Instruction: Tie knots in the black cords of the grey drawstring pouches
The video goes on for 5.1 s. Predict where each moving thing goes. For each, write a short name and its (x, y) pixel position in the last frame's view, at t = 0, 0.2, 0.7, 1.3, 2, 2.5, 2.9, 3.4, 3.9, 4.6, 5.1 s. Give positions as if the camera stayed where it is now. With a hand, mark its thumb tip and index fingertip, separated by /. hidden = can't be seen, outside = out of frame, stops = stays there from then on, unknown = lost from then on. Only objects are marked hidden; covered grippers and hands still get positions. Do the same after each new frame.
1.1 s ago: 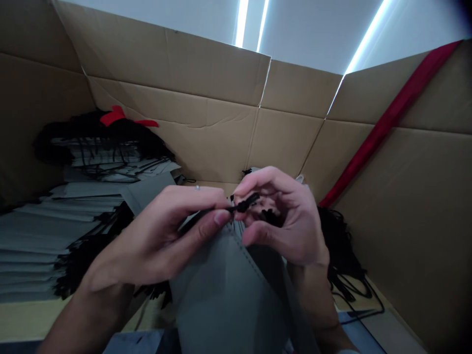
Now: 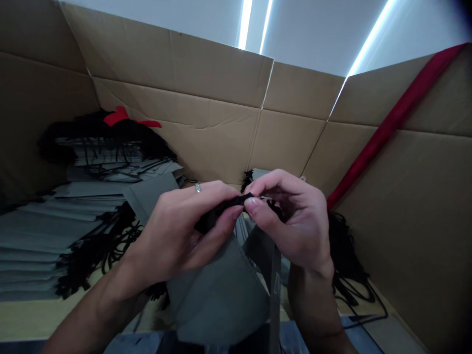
grey drawstring pouch: (218, 290) (222, 263) (220, 272) (216, 283) (221, 281) (225, 286) (230, 290) (225, 272) (233, 282) (221, 248) (218, 241)
grey INTEX drawstring pouch: (275, 290) (264, 295) (271, 287) (261, 293) (283, 291) (282, 295) (290, 294) (280, 294) (282, 293) (293, 302) (262, 293)
left hand: (238, 209)/(242, 212) (234, 209)/(243, 210) (232, 211)/(233, 227) (238, 201)/(242, 206) (241, 198)/(240, 208) (246, 207)/(247, 229) (248, 215)/(243, 225) (239, 211)/(239, 223) (247, 227)/(226, 252) (224, 200)/(228, 211) (227, 195)/(237, 188)
right hand: (233, 210)/(246, 204) (236, 207)/(243, 201) (230, 210)/(242, 205) (231, 202)/(240, 198) (233, 209)/(250, 201) (240, 206)/(249, 230) (250, 199)/(250, 220) (233, 223)/(250, 201) (238, 245)/(252, 218) (241, 230)/(257, 196) (233, 216)/(245, 223)

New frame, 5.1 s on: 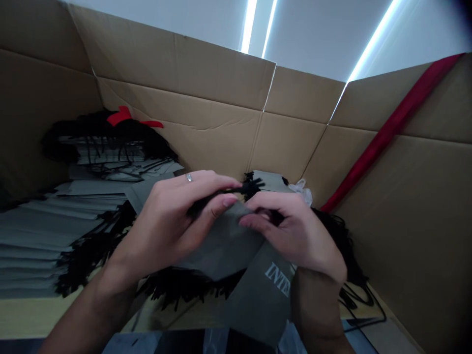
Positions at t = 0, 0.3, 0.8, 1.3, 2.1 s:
grey drawstring pouch: (221, 241) (251, 204) (267, 191) (270, 196) (164, 311)
grey INTEX drawstring pouch: (264, 293) (285, 263) (292, 246) (292, 248) (278, 271)
left hand: (231, 196)/(241, 190) (201, 153)/(220, 186) (210, 161)/(222, 190) unknown
right hand: (236, 217)/(248, 224) (282, 182)/(289, 190) (298, 172)/(301, 180) (294, 170)/(302, 184) (254, 225)/(262, 195)

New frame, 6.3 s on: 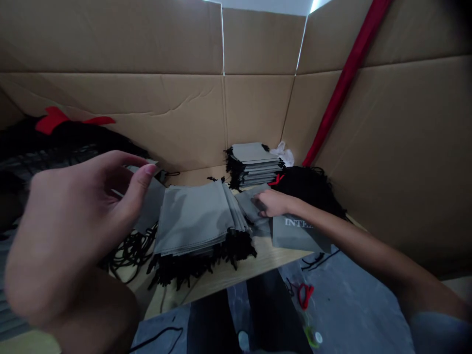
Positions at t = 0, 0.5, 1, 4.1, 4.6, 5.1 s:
grey INTEX drawstring pouch: (299, 232) (298, 243) (286, 230) hidden hidden (267, 223)
grey INTEX drawstring pouch: (251, 204) (254, 202) (262, 171) hidden hidden (201, 249)
right hand: (259, 213)/(257, 205) (257, 226)/(254, 219) (268, 177)/(268, 179) unknown

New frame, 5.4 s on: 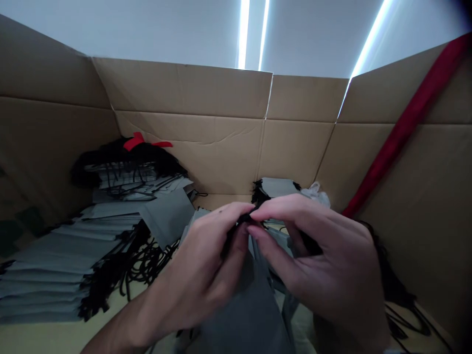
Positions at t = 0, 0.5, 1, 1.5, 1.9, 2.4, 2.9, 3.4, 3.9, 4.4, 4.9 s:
grey INTEX drawstring pouch: (291, 310) (277, 302) (270, 289) (279, 296) (276, 303) (274, 300) (278, 313) (260, 304) (260, 309) (276, 314) (273, 309)
grey INTEX drawstring pouch: (247, 310) (251, 302) (234, 309) (241, 309) (238, 310) (235, 319) (244, 322) (228, 316) (229, 320) (235, 318) (249, 311)
left hand: (248, 228)/(267, 221) (244, 230)/(264, 200) (244, 231)/(250, 230) (242, 239)/(250, 239) (237, 236)/(242, 237) (243, 248)/(249, 249) (241, 245)/(240, 250) (239, 253)/(259, 244) (238, 244)/(247, 246) (239, 241)/(240, 253) (241, 236)/(249, 240)
right hand: (256, 226)/(253, 229) (267, 223)/(259, 236) (264, 229)/(260, 230) (265, 233)/(261, 237) (260, 232)/(255, 240) (258, 237)/(257, 248) (257, 243)/(256, 245) (257, 231)/(253, 235) (257, 235)/(253, 238) (258, 248)/(254, 249) (261, 233)/(255, 236)

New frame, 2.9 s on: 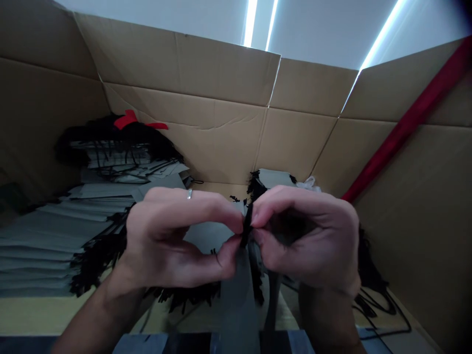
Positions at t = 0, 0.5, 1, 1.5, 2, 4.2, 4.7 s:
grey INTEX drawstring pouch: (273, 295) (255, 287) (255, 291) (270, 296) (268, 292) (280, 340) (264, 323)
grey INTEX drawstring pouch: (239, 303) (224, 297) (224, 301) (231, 299) (244, 293) (239, 330) (242, 316)
left hand: (238, 231)/(239, 235) (236, 239)/(258, 231) (236, 230)/(245, 232) (236, 227)/(239, 238) (238, 223)/(247, 227) (252, 255)/(250, 258) (272, 270)/(261, 232)
right hand: (254, 230)/(254, 232) (255, 219)/(253, 222) (255, 223)/(252, 225) (255, 235)/(253, 236) (259, 221)/(254, 224) (265, 245)/(268, 251) (260, 226)/(262, 223)

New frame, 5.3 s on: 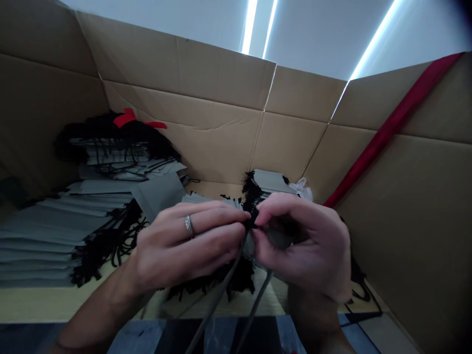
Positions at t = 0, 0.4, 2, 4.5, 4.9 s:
grey INTEX drawstring pouch: (257, 303) (264, 286) (281, 269) (274, 271) (279, 285)
grey INTEX drawstring pouch: (218, 295) (204, 302) (229, 296) (231, 295) (225, 303)
left hand: (241, 240)/(244, 237) (253, 234)/(246, 232) (246, 227)/(250, 222) (249, 229)/(241, 241) (249, 243)/(229, 270)
right hand: (254, 232)/(257, 230) (254, 230)/(261, 229) (240, 227)/(259, 220) (235, 269)/(244, 232) (252, 274)/(248, 235)

